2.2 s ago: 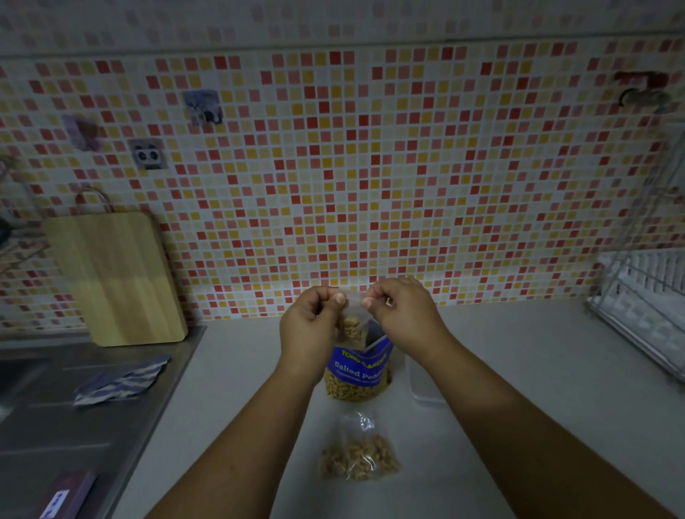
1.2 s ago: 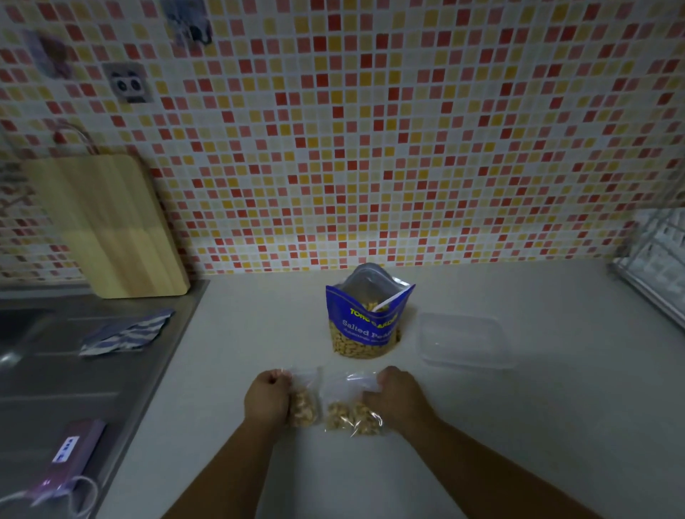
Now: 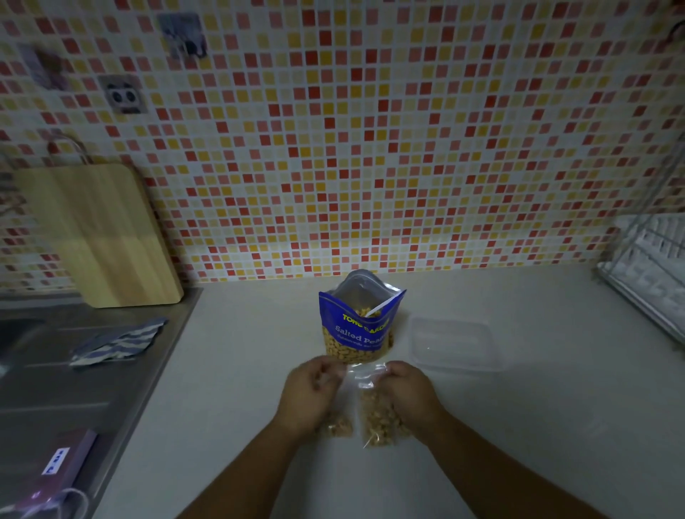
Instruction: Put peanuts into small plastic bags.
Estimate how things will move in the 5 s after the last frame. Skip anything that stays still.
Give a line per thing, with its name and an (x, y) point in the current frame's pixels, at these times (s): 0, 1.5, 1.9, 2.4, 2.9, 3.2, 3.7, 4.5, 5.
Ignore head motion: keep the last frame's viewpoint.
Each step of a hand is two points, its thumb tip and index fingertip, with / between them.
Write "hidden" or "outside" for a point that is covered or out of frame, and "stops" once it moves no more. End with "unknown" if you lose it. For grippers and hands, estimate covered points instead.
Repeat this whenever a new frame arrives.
small clear bag of peanuts: (372, 398) (354, 363) (301, 359) (307, 386) (330, 414) (341, 415) (340, 419) (340, 419) hidden
small clear bag of peanuts: (338, 424) (338, 424) (338, 424) (338, 424) (365, 377) (368, 381) (359, 379) (362, 375) (349, 402)
left hand: (338, 373)/(340, 365) (341, 338)/(346, 336) (288, 341)/(292, 344) (291, 357)/(294, 365) (311, 380)/(317, 385) (323, 380)/(326, 382) (353, 359)/(354, 364) (352, 351)/(355, 355) (335, 370)/(338, 379)
right hand: (373, 384)/(371, 382) (381, 342)/(380, 347) (385, 381)/(378, 388) (352, 382)/(354, 371) (373, 361)/(379, 368) (379, 361)/(384, 365) (367, 364)/(368, 360) (378, 348)/(373, 355) (392, 366)/(392, 368)

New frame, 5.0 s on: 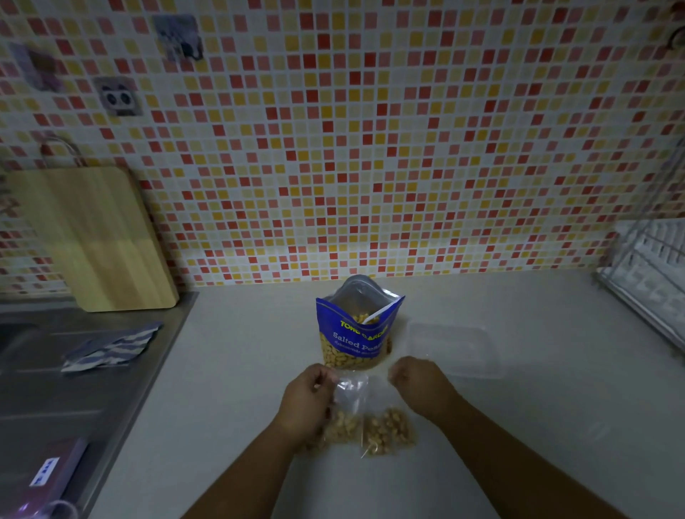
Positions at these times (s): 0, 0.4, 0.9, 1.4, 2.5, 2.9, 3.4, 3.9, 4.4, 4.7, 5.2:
small clear bag of peanuts: (347, 412) (347, 428) (351, 443) stops
small clear bag of peanuts: (375, 432) (375, 432) (375, 432) (375, 432) (375, 432) (375, 432) (391, 423) (406, 415) (386, 398) (382, 398) (377, 398)
small clear bag of peanuts: (398, 425) (396, 426) (378, 408) (375, 395) (374, 391) (368, 391) (365, 426) (374, 419) (381, 427) stops
left hand: (332, 377)/(335, 387) (328, 389)/(326, 391) (368, 386)/(367, 380) (362, 374)/(364, 381) (360, 365)/(357, 371) (353, 366)/(351, 371) (341, 389)/(347, 393) (344, 392)/(344, 389) (375, 374)/(378, 376) (366, 372)/(369, 375) (370, 377)/(376, 375)
right hand: (390, 374)/(391, 376) (391, 398)/(399, 391) (385, 393)/(386, 375) (371, 381)/(375, 363) (385, 368)/(385, 374) (382, 371)/(380, 373) (377, 411)/(392, 396) (420, 407)/(415, 390) (402, 383)/(394, 373) (389, 383)/(392, 358) (382, 375)/(382, 378)

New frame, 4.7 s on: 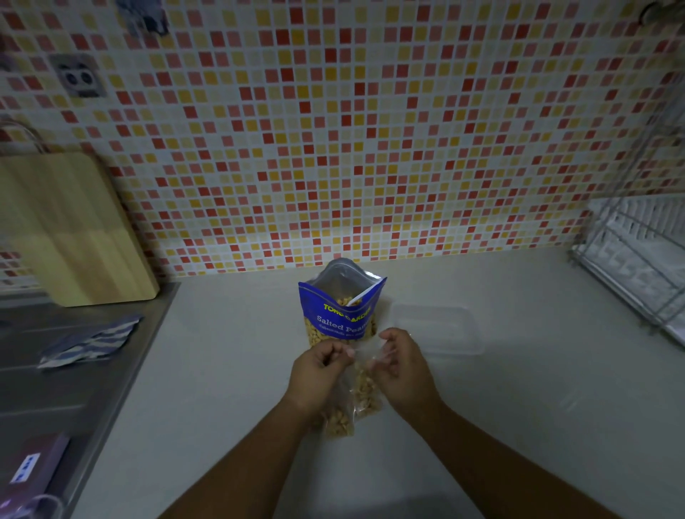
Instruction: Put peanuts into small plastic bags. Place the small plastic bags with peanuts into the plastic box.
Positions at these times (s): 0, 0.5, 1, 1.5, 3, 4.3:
clear plastic box: (436, 331) (436, 331) (436, 331) (436, 331) (432, 328) (441, 392)
clear plastic lid: (436, 326) (436, 326) (436, 326) (436, 326) (429, 327) (432, 369)
left hand: (351, 353)/(353, 355) (354, 358)/(360, 355) (349, 352)/(354, 352) (346, 357)/(349, 359) (419, 365)/(397, 295) (412, 413)/(387, 345)
right hand: (373, 362)/(376, 338) (366, 355)/(366, 358) (372, 355)/(371, 359) (371, 358)/(370, 359) (429, 359)/(424, 295) (428, 386)/(427, 316)

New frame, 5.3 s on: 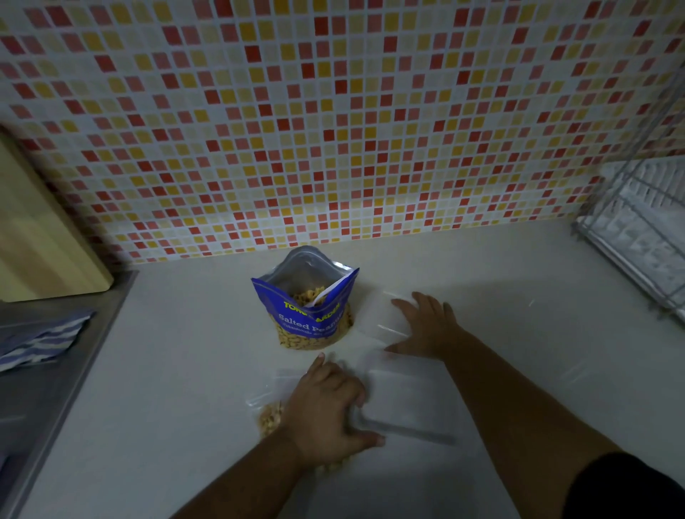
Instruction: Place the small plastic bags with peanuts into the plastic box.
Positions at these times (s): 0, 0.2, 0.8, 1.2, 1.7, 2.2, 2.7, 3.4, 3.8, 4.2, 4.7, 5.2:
small clear bag of peanuts: (270, 414) (270, 414) (270, 414) (268, 440) (275, 437) (275, 441) (272, 448) (281, 436) (314, 411) (387, 411) hidden hidden
small clear bag of peanuts: (294, 443) (294, 443) (294, 443) (281, 436) (296, 432) (297, 429) (296, 432) (297, 417) (332, 413) (408, 396) (410, 399) (394, 393)
small clear bag of peanuts: hidden hidden (334, 442) (324, 426) (319, 404) (429, 407) (435, 421) (422, 421) (421, 417) (431, 421) (426, 419) (426, 419)
left hand: (384, 442)/(360, 402) (386, 446)/(365, 397) (289, 424)/(270, 357) (276, 412)/(270, 400) (294, 397)/(281, 365) (291, 398)/(294, 392) (293, 397)/(295, 398) (298, 385)/(297, 382) (340, 378)/(336, 370) (407, 372)/(407, 368) (399, 372)/(408, 358) (376, 381)/(397, 350)
right hand: (382, 350)/(395, 296) (381, 328)/(397, 293) (317, 424)/(325, 365) (314, 400)/(316, 374) (313, 377)/(321, 358) (417, 376)/(422, 361) (423, 387)/(422, 366) (420, 383)/(404, 356) (421, 399)/(412, 386) (428, 388)/(416, 375) (420, 380)/(424, 376) (442, 377)/(444, 348)

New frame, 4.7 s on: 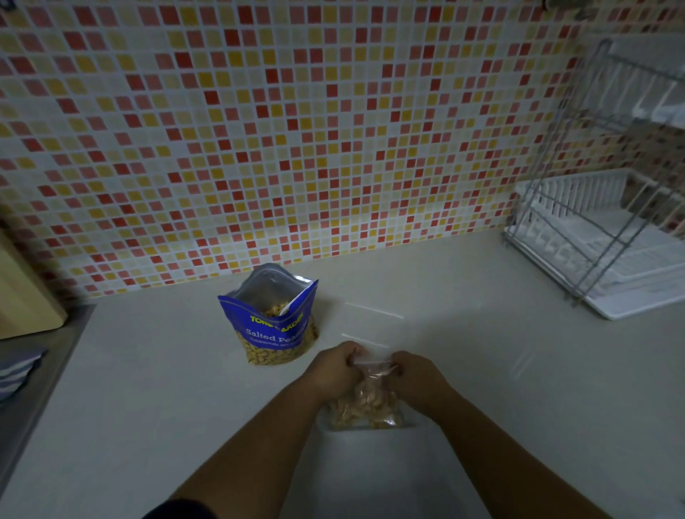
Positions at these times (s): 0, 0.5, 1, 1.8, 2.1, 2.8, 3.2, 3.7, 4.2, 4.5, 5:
small clear bag of peanuts: (371, 392) (358, 389) (348, 397) hidden hidden hidden hidden hidden hidden hidden hidden
small clear bag of peanuts: (392, 413) (392, 413) (377, 402) (357, 401) (374, 394) (375, 397) (375, 398) (374, 391) (378, 397) (378, 401) hidden
clear plastic box: (370, 403) (370, 403) (370, 403) (370, 403) (370, 403) (370, 403) (370, 403) (363, 383) (359, 388) (360, 391) (359, 400)
clear plastic lid: (371, 325) (371, 325) (371, 325) (371, 325) (371, 325) (371, 325) (371, 325) (364, 322) (360, 318) (382, 314) (361, 390)
left hand: (362, 372)/(369, 359) (341, 383)/(359, 353) (332, 403)/(332, 383) (336, 397)/(337, 370) (342, 390)/(348, 365) (345, 400)/(341, 373) (336, 374)/(334, 343) (353, 408)/(326, 336) (341, 428)/(309, 343) (342, 436)/(307, 353) (343, 439)/(310, 357)
right hand: (380, 377)/(384, 373) (400, 372)/(400, 347) (359, 349)/(386, 356) (347, 372)/(361, 384) (386, 353)/(379, 350) (361, 378)/(359, 386) (371, 320)/(374, 315) (353, 347)/(370, 303) (369, 306)/(375, 289) (382, 284)/(378, 284) (355, 352)/(352, 357)

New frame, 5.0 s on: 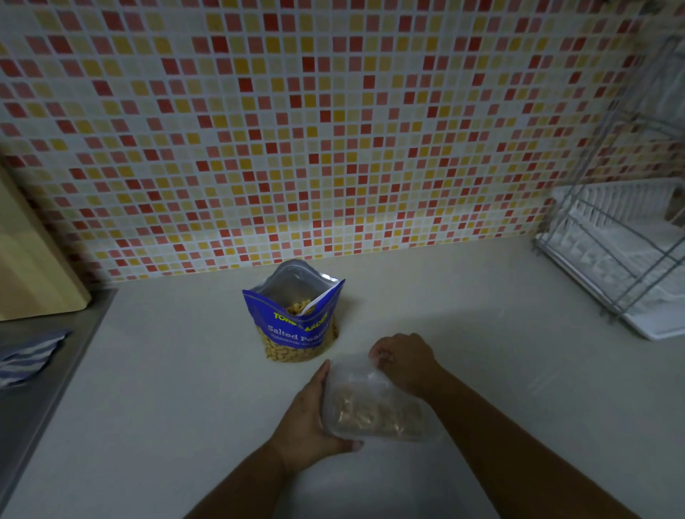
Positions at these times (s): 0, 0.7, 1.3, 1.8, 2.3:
clear plastic box: (379, 407) (378, 410) (382, 410) (382, 410) (392, 354)
clear plastic lid: (380, 396) (379, 400) (383, 404) (384, 398) (394, 345)
left hand: (362, 446)/(330, 358) (348, 454)/(328, 359) (369, 385)/(360, 346) (368, 398)/(359, 375) (385, 336)/(371, 305)
right hand: (378, 356)/(373, 361) (385, 374)/(375, 376) (399, 362)/(399, 377) (401, 362)/(404, 377) (403, 319)/(404, 336)

